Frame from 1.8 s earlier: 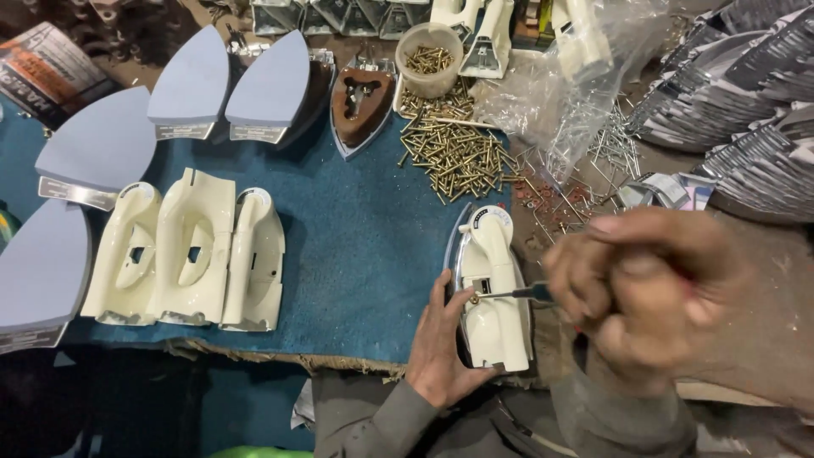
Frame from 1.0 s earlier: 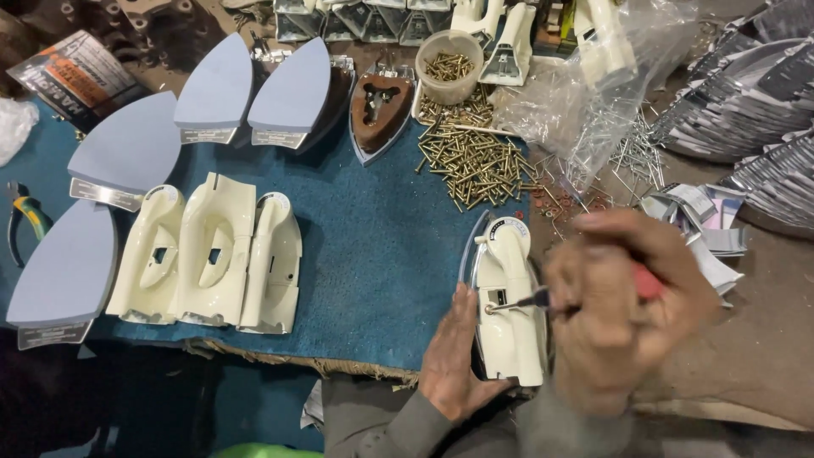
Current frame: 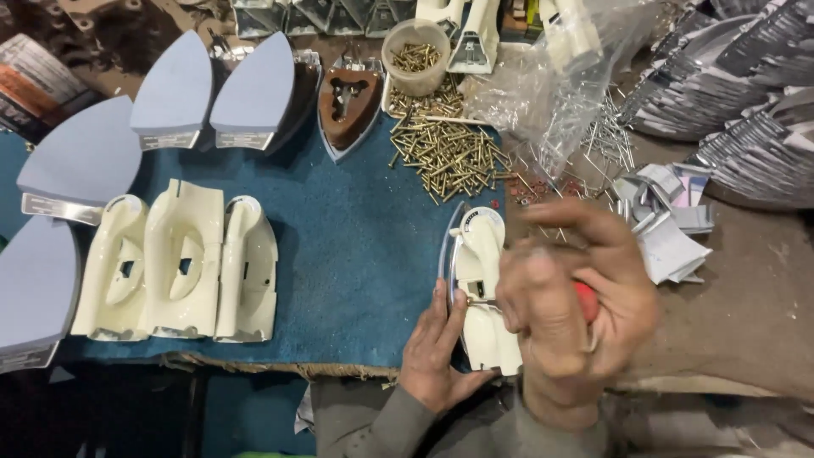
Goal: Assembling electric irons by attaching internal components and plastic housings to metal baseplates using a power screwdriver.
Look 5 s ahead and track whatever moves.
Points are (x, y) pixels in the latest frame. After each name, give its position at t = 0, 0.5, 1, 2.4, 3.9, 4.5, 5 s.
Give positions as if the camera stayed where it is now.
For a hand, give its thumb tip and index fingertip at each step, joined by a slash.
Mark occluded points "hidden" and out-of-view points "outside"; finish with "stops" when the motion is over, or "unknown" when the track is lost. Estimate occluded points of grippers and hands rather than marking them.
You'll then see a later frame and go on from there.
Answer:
cream-handled electric iron: (481, 290) (481, 293) (489, 309) (494, 305) (493, 286) (493, 286) (483, 293)
black screwdriver with red cap: (541, 303) (540, 289) (646, 296) (604, 271) stops
test cable with probes: hidden hidden hidden hidden (520, 396) (515, 392) (521, 375)
left hand: (499, 365)/(460, 294) (504, 366)/(464, 297) (494, 384)/(462, 314) (497, 392)/(455, 302) (516, 391)/(525, 389) (512, 360)/(518, 376) (512, 347)/(510, 379)
right hand: (497, 284)/(484, 233) (517, 299)/(474, 273) (620, 264)/(638, 252) (512, 344)/(516, 316) (543, 381)/(540, 380) (535, 378)/(533, 379) (444, 231)/(486, 183)

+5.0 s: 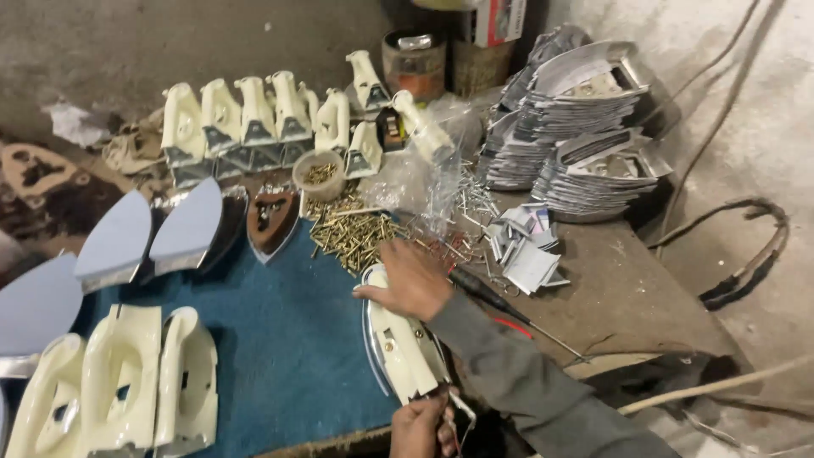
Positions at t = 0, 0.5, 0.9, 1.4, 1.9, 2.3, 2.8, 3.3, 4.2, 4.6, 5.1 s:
cream-handled electric iron: (402, 341) (402, 337) (400, 328) (396, 326) (400, 332) (399, 348) (395, 351) (393, 347) (389, 352) (392, 348) (395, 347)
test cable with probes: (458, 410) (455, 412) (460, 411) (466, 412) (426, 449) hidden hidden hidden outside stops
curved metal label plate: hidden hidden hidden hidden hidden hidden (501, 221) (464, 227) (393, 363) (389, 359) (388, 355)
left hand: (445, 387)/(448, 416) (454, 402)/(455, 414) (447, 381)/(454, 404) (443, 383)/(448, 410) (376, 420)/(372, 406) (421, 400)/(412, 364) (417, 405)/(405, 370) (374, 349)/(371, 323) (407, 421)/(349, 362) (401, 413)/(368, 357) (404, 411)/(371, 352)
right hand: (352, 294)/(381, 252) (356, 301)/(355, 277) (352, 247)/(378, 260) (363, 246)/(376, 240) (541, 238)/(537, 229) (511, 216)/(534, 223) (490, 226)/(517, 231) (489, 221)/(499, 216) (417, 347)/(422, 340) stops

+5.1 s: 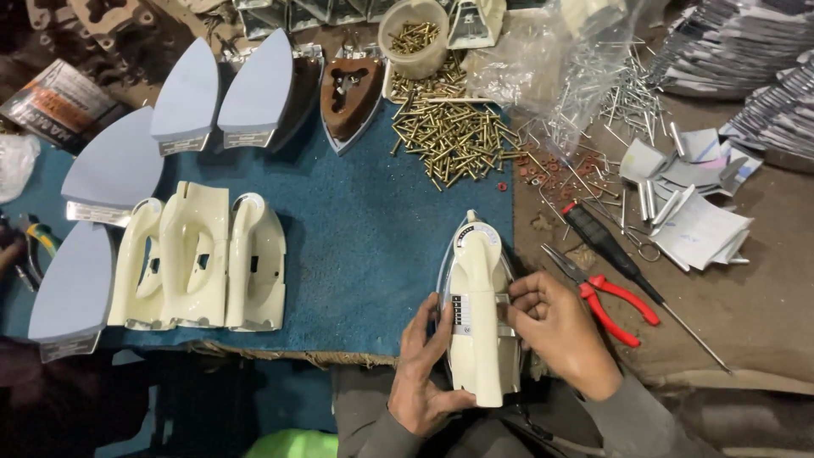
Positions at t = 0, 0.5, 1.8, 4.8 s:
cream-handled electric iron: (480, 309) (479, 312) (475, 330) hidden
curved metal label plate: (468, 314) (471, 316) (496, 337) hidden
left hand: (478, 396)/(449, 307) (484, 393)/(449, 304) (459, 320)/(493, 337) unknown
right hand: (509, 309)/(509, 298) (494, 309)/(518, 304) (501, 356)/(517, 312) (472, 299)/(468, 286)

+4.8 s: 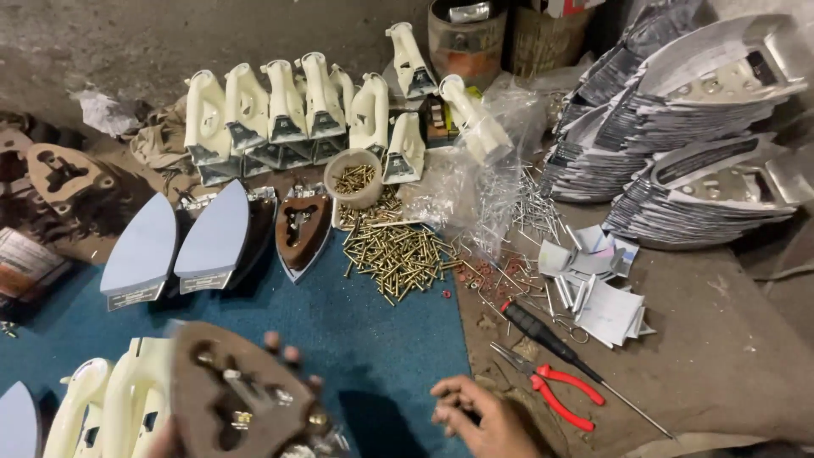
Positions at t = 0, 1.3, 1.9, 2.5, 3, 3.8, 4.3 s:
red-handled pliers: (544, 379) (544, 379) (540, 383) outside outside (566, 388) (566, 388)
blue iron baseplate with brown core: hidden (418, 433) (421, 428) (421, 428) (421, 428) (427, 438) (434, 435)
thin metal pin: hidden hidden outside outside outside (387, 435) (408, 426)
right hand: (441, 406)/(435, 393) (495, 365)/(486, 345) (534, 396)/(534, 360) outside outside/(498, 439) (500, 437)/(499, 372) (493, 453)/(497, 383)

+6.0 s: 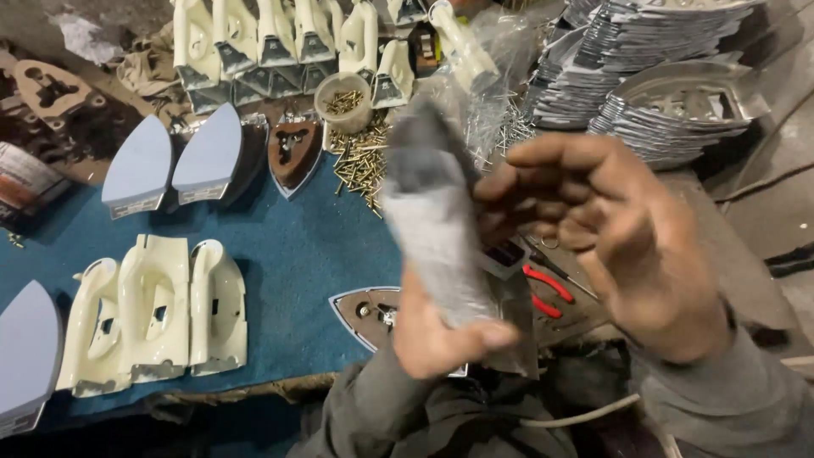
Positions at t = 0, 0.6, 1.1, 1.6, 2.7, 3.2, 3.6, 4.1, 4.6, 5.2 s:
blue iron baseplate with brown core: (379, 321) (379, 321) (379, 321) (379, 321) (393, 350) (391, 350) (377, 364) (361, 367) stops
chrome iron cover: (445, 223) (359, 446) (357, 427) (379, 429) (422, 335) (421, 335) (411, 350) (408, 352) (414, 348) (406, 350)
white protective paper: (435, 242) outside outside stops
left hand: (523, 347)/(420, 188) outside/(218, 425) outside (341, 437)/(369, 418) (382, 359)/(362, 294) (360, 340)/(359, 293) (353, 344)/(350, 296) (390, 358)/(392, 343) (386, 352)/(390, 338) (398, 376)/(398, 345)
right hand: (582, 245)/(507, 190) (440, 377)/(448, 354) outside/(412, 361) outside/(427, 379) (445, 394)/(474, 304) (447, 395)/(464, 308) (421, 408)/(456, 335) (428, 415)/(459, 333) (470, 369)/(475, 363) (116, 381)/(124, 348)

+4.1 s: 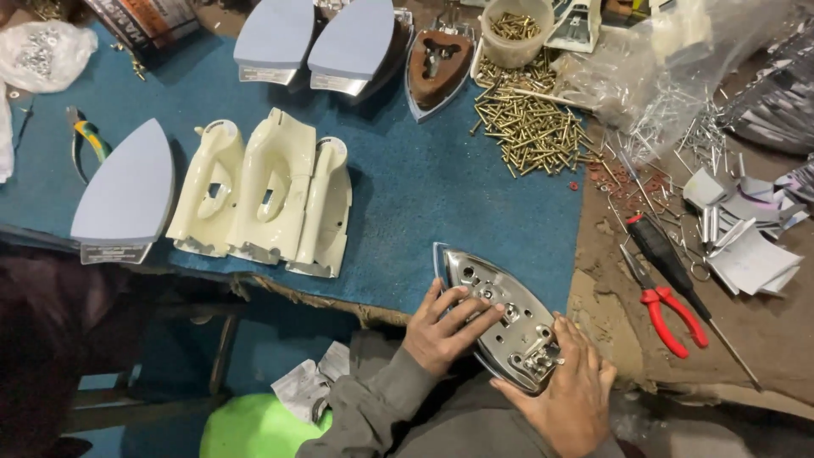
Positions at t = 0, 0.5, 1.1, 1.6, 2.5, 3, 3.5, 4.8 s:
blue iron baseplate with brown core: (490, 324) (496, 323) (487, 319) (505, 329) (546, 312) (543, 302) (520, 316) (499, 301)
chrome iron cover: (501, 318) (508, 316) (502, 316) (518, 317) (559, 298) (558, 290) (532, 303) (506, 296)
cream plastic handle housing: (273, 186) (273, 186) (273, 171) (584, 156) (584, 221) (567, 233) (550, 263) (495, 286)
left hand: (483, 317)/(497, 305) (483, 310)/(500, 300) (482, 337)/(496, 308) (489, 313)/(508, 292) (545, 332)/(534, 261) (542, 326)/(535, 255) (520, 330)/(486, 220) (502, 256)/(485, 211)
right hand: (496, 384)/(561, 319) (559, 358)/(559, 353) (220, 239)/(230, 209) (666, 134)/(643, 104) (664, 207)/(623, 197) (661, 211)/(613, 202) (625, 263)/(592, 242) (492, 210)/(502, 212)

